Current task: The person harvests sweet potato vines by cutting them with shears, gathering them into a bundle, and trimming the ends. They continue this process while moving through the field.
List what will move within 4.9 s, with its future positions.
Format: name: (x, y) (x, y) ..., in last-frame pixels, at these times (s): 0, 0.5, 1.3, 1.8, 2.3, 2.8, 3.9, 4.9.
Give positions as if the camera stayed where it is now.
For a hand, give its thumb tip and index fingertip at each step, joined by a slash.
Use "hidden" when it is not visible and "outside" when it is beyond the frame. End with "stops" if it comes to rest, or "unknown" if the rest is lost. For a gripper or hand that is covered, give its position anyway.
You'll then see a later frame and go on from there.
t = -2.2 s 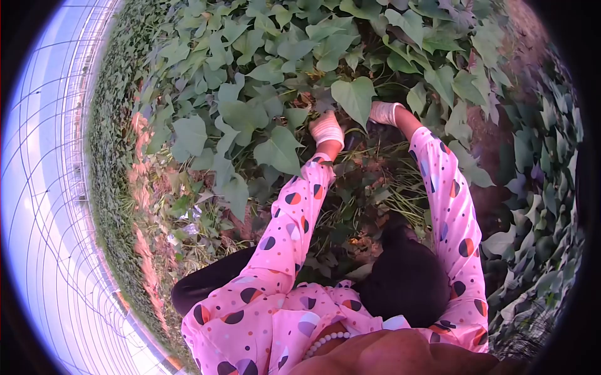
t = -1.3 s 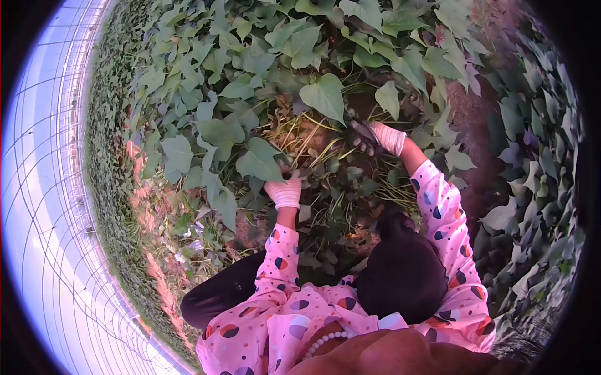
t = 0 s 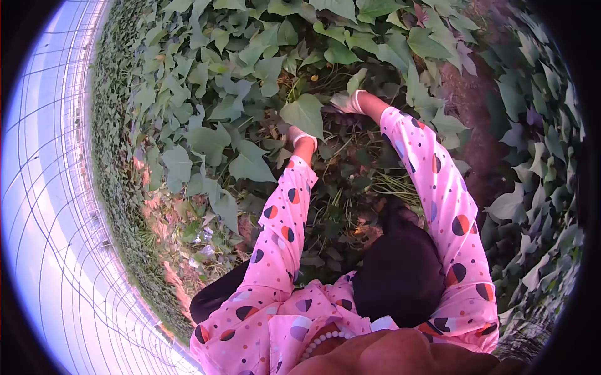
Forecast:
black metal shears: (334, 110) hidden hidden (342, 89) (333, 90) (332, 85) hidden (447, 265)
bundle of sweet potato vines: (308, 145) (303, 144) (211, 241) (284, 142) (289, 145) (289, 144) (289, 138) (260, 219)
left hand: (312, 120)/(304, 114) (305, 124)/(299, 122) (170, 240)/(175, 235) (276, 131)/(276, 118) (281, 140)/(281, 131) (282, 136)/(284, 128) (288, 137)/(284, 125) (255, 215)/(259, 195)
right hand: (321, 103)/(327, 108) (328, 103)/(329, 104) (313, 83)/(316, 98) (335, 82)/(338, 81) (329, 82)/(344, 83) (328, 82)/(339, 81) (328, 59)/(329, 60) (384, 274)/(393, 236)

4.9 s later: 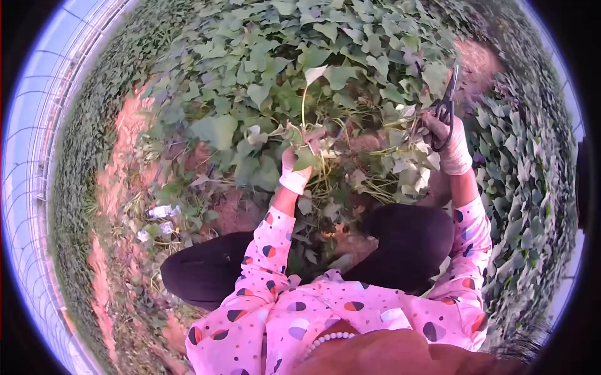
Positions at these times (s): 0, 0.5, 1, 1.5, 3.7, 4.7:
black metal shears: (443, 111) (273, 194) (334, 110) (303, 160) (387, 119) (298, 100)
bundle of sweet potato vines: (310, 150) (268, 218) (114, 322) (194, 288) hidden hidden
left hand: (313, 142)/(317, 133) (293, 228)/(280, 202) (98, 323)/(89, 315) (203, 263)/(198, 262) (235, 167)/(236, 160) (277, 98)/(274, 96)
right hand: (427, 115)/(423, 118) (265, 213)/(272, 203) (331, 134)/(316, 115) (289, 170)/(292, 163) (383, 122)/(382, 120) (291, 95)/(298, 108)

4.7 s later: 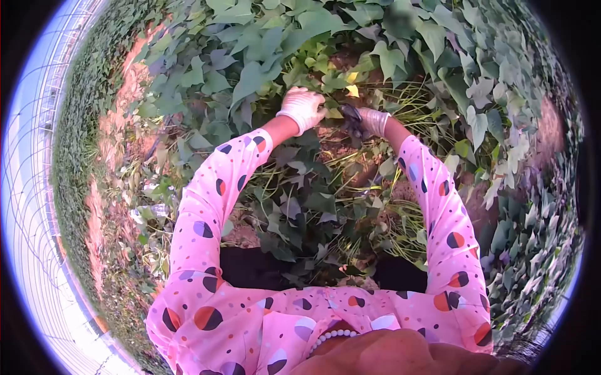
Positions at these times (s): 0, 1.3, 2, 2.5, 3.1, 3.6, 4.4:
black metal shears: (349, 116) (349, 118) (347, 110) (329, 114) (323, 119) (368, 123) (345, 116)
bundle of sweet potato vines: hidden (284, 121) (276, 126) (288, 119) (293, 106) (247, 104) (224, 138)
left hand: (320, 109)/(316, 103) (289, 118)/(284, 112) (279, 123)/(280, 118) (296, 115)/(293, 107) (298, 113)/(296, 108) (246, 110)/(243, 102) (226, 118)/(234, 124)
right hand: (341, 106)/(345, 126) (348, 122)/(351, 118) (345, 108)/(361, 108) (319, 104)/(323, 118) (319, 120)/(321, 120) (366, 122)/(371, 123) (344, 114)/(358, 114)

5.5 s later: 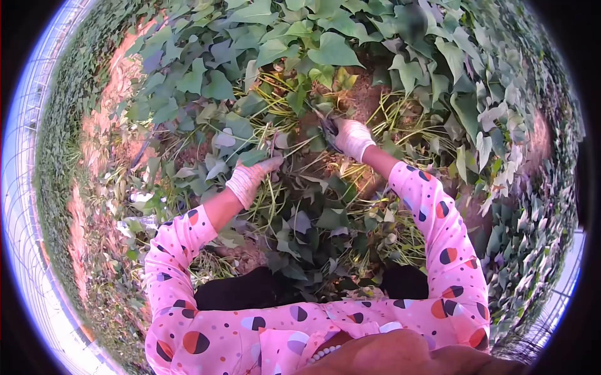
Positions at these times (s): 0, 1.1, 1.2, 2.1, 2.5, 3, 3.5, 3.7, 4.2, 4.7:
black metal shears: (328, 127) (336, 90) (338, 93) (319, 94) hidden hidden hidden (327, 126) (299, 184) (280, 161)
bundle of sweet potato vines: (268, 159) (289, 115) (289, 116) (279, 124) (247, 112) (92, 297) (157, 267) stops
left hand: (276, 164)/(281, 159) (304, 117)/(294, 110) (305, 117)/(292, 110) (286, 113)/(278, 105) (247, 106)/(246, 99) (89, 280)/(84, 286) (172, 265)/(168, 267) (163, 268)/(159, 274) (238, 195)/(242, 190) (266, 172)/(260, 164)
right hand: (330, 133)/(337, 129) (334, 91)/(338, 87) (335, 95)/(336, 90) (327, 96)/(322, 92) (347, 124)/(350, 116) (347, 117)/(345, 103) (346, 119)/(347, 114) (324, 134)/(323, 126) (296, 191)/(297, 182) (267, 160)/(283, 170)

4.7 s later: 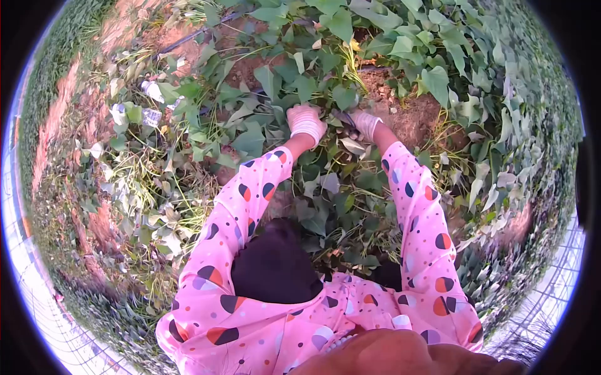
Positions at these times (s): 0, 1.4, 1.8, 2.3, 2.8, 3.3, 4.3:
black metal shears: (344, 119) (362, 132) (358, 139) (351, 137) (387, 124) (399, 193) hidden
bundle of sweet potato vines: (299, 105) (292, 118) (294, 123) (300, 124) (281, 123) (198, 123) (218, 238)
left hand: (322, 122)/(318, 112) (304, 117)/(298, 112) (341, 136)/(323, 124) (339, 136)/(323, 126) (294, 129)/(290, 119) (168, 112)/(167, 109) (228, 229)/(206, 214)
right hand: (333, 112)/(341, 128) (358, 130)/(354, 122) (354, 127)/(355, 145) (345, 132)/(346, 139) (379, 133)/(378, 127) (396, 188)/(397, 190) (387, 236)/(393, 233)

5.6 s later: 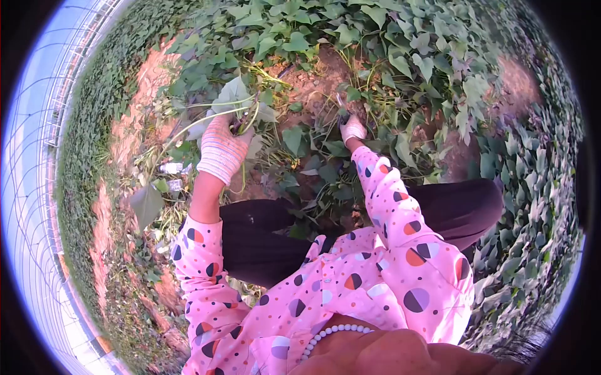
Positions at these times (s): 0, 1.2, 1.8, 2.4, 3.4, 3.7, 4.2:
black metal shears: (343, 112) hidden hidden (377, 98) (286, 114) (330, 109) hidden
bundle of sweet potato vines: (233, 117) (258, 155) (269, 147) (275, 148) (272, 144) (228, 117) (195, 120)
left hand: (252, 127)/(245, 113) (259, 123)/(252, 116) (267, 130)/(257, 120) (274, 137)/(261, 127) (266, 124)/(263, 119) (196, 129)/(186, 102) (137, 106)/(147, 109)
right hand: (342, 117)/(352, 116) (370, 114)/(378, 116) (377, 100)/(387, 99) (373, 101)/(380, 102) (281, 138)/(278, 131) (325, 110)/(323, 112) (338, 162)/(340, 163)

